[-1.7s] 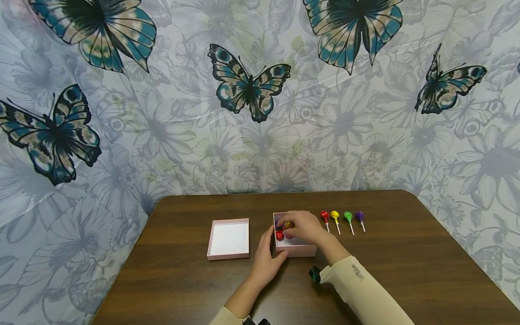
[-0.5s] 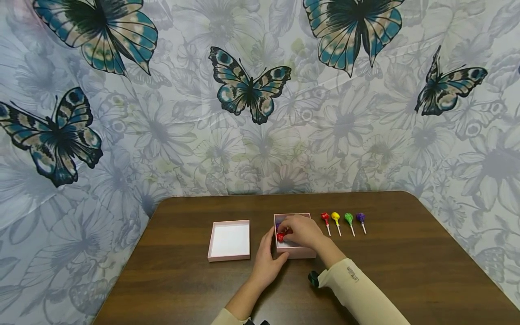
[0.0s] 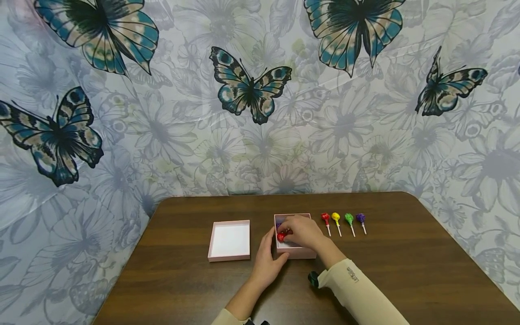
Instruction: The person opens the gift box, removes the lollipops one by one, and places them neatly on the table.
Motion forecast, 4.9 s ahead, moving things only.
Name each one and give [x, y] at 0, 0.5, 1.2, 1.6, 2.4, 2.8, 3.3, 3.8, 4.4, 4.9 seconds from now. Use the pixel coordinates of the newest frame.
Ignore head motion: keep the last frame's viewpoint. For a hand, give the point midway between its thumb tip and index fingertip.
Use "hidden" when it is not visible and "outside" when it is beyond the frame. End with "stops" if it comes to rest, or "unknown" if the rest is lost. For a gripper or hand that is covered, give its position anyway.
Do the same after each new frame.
red lollipop: [281, 237] [281, 235] [287, 222] [297, 217] [327, 207] [342, 206] [359, 206] [369, 209] [375, 215] [372, 215]
right hand: [280, 238] [280, 236] [285, 223] [296, 218] [327, 209] [342, 207] [361, 207] [371, 209] [378, 213] [375, 215]

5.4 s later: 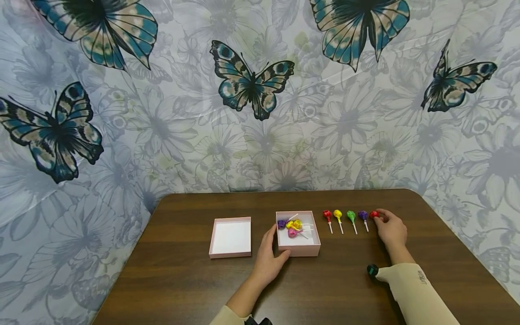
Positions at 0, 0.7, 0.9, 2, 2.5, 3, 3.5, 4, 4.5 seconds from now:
right hand: [379, 215] [377, 216] [378, 217] [381, 215] [372, 206] [339, 204] [313, 209] [299, 218] [291, 229]

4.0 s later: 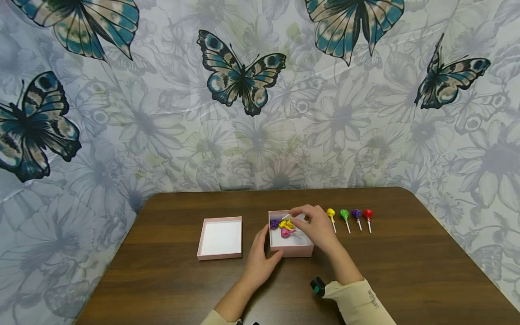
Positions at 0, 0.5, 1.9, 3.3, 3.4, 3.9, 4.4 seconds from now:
pink lollipop: [285, 233] [285, 233] [283, 235] [314, 202] [321, 200] [352, 205] [367, 220]
right hand: [291, 218] [282, 229] [281, 235] [314, 203] [321, 202] [352, 206] [367, 221]

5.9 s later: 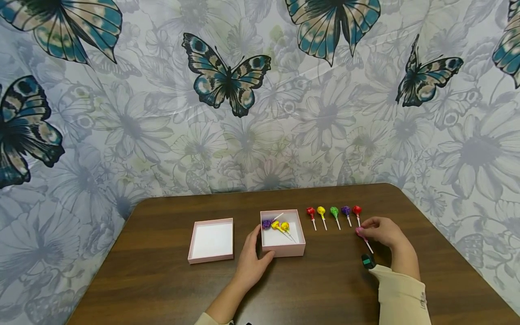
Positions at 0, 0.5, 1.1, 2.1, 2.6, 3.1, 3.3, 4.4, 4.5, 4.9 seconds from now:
right hand: [362, 231] [365, 226] [363, 208] [317, 197] [293, 214] [286, 221] [285, 222] stops

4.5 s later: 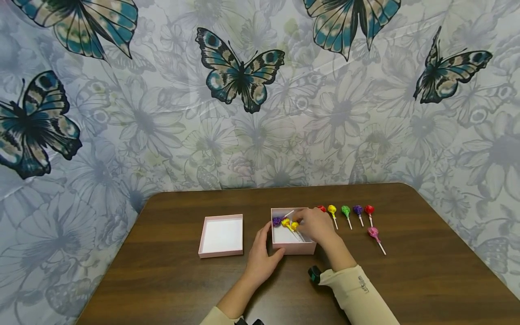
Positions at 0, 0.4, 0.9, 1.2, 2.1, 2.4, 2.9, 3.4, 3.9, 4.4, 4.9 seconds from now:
yellow lollipop: [294, 226] [295, 223] [297, 214] [303, 207] [348, 216] [356, 222] [358, 231] [357, 236] stops
right hand: [295, 226] [295, 223] [297, 215] [305, 208] [350, 218] [357, 223] [358, 232] [357, 237] [358, 237] [357, 238] [359, 233]

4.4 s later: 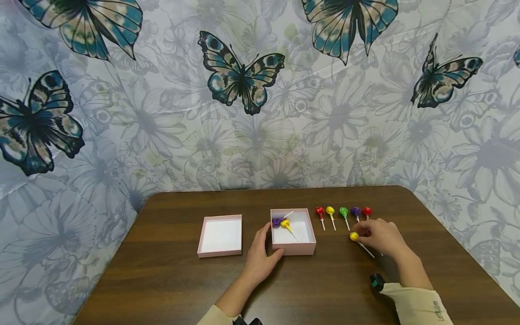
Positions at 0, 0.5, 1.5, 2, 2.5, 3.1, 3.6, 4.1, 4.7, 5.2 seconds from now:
yellow lollipop: [285, 224] [285, 224] [285, 224] [285, 224] [285, 224] [284, 227] [282, 229] [282, 227] [290, 211] [311, 206]
right hand: [355, 239] [356, 234] [309, 214] [293, 218] [287, 224] [284, 228] [283, 231] [281, 227] [290, 211] [310, 208]

